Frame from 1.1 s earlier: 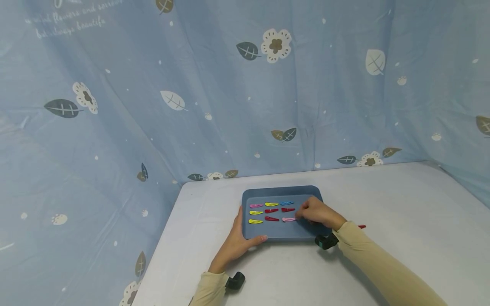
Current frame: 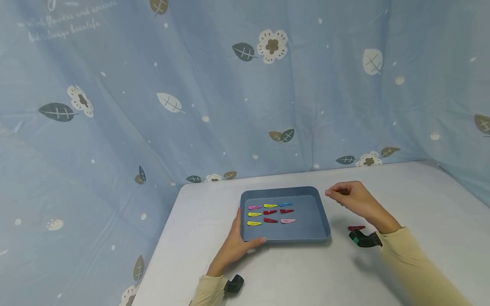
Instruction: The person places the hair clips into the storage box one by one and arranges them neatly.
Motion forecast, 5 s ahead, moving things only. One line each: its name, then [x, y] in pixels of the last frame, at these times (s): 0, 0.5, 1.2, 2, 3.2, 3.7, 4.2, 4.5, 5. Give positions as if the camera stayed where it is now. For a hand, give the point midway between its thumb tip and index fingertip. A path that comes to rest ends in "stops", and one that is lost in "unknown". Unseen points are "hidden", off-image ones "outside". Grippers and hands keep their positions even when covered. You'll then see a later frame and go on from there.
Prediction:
right hand: [325, 195] [344, 196] [353, 212] [359, 224] [361, 231] [362, 231] [362, 229] stops

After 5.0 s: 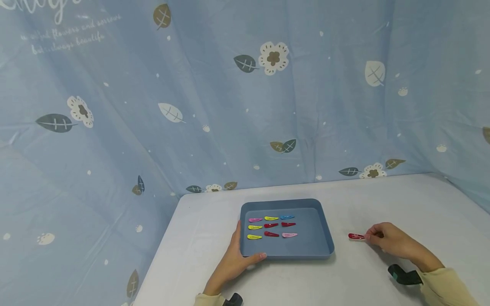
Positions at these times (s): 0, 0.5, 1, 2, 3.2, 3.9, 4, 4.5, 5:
red hair clip: [357, 236] [357, 234] [356, 229] [341, 226] [314, 224] [298, 226] [296, 226] [288, 229] [283, 233]
right hand: [367, 240] [367, 238] [366, 233] [348, 232] [321, 230] [307, 232] [306, 232] [298, 235] [293, 238]

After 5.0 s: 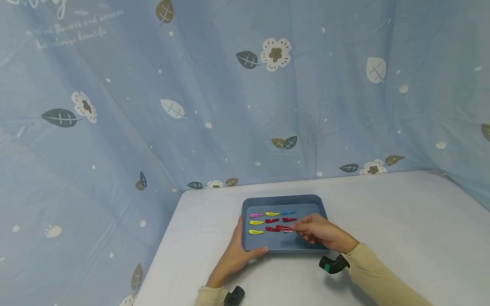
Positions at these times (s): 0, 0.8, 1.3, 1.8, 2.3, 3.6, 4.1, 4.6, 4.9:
red hair clip: [284, 229] [280, 233] [280, 234] [279, 236] stops
right hand: [294, 234] [292, 237] [290, 237] [289, 239] stops

